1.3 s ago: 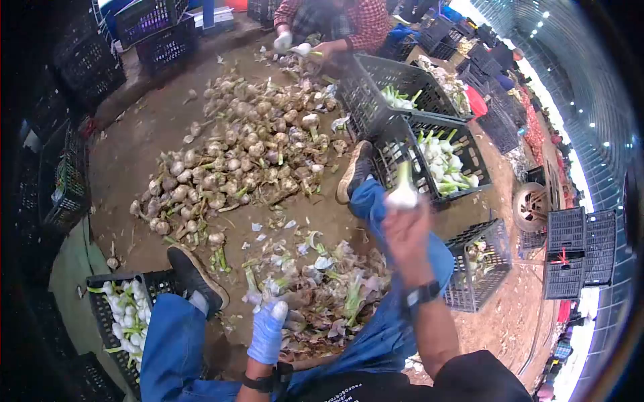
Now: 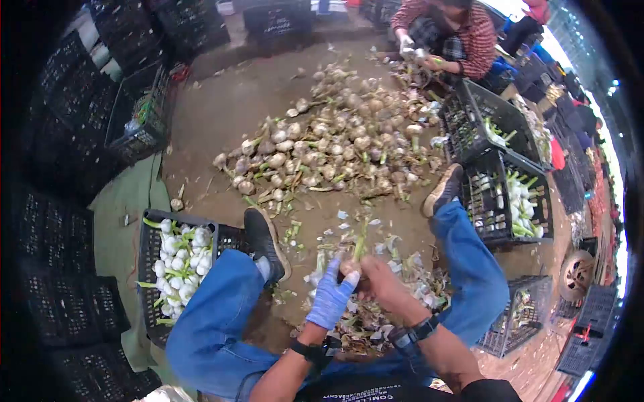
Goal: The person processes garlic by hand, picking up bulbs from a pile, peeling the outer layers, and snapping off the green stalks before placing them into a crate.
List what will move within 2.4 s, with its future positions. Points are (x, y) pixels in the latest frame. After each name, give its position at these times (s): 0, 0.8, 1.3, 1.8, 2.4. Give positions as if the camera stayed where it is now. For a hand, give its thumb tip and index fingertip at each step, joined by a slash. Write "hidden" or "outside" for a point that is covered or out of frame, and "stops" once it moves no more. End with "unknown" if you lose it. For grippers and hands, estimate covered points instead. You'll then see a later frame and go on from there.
brownish garlic bulb with green stalk: (352, 264) (374, 287) (371, 283) (381, 289) (376, 287)
left hand: (355, 275)/(344, 255) (379, 300)/(367, 278) (372, 291)/(363, 271) (382, 302)/(366, 276) (381, 306)/(363, 277)
right hand: (363, 259)/(352, 272) (388, 283)/(382, 284) (390, 279)/(382, 282) (389, 286)/(384, 293) (386, 284)/(388, 297)

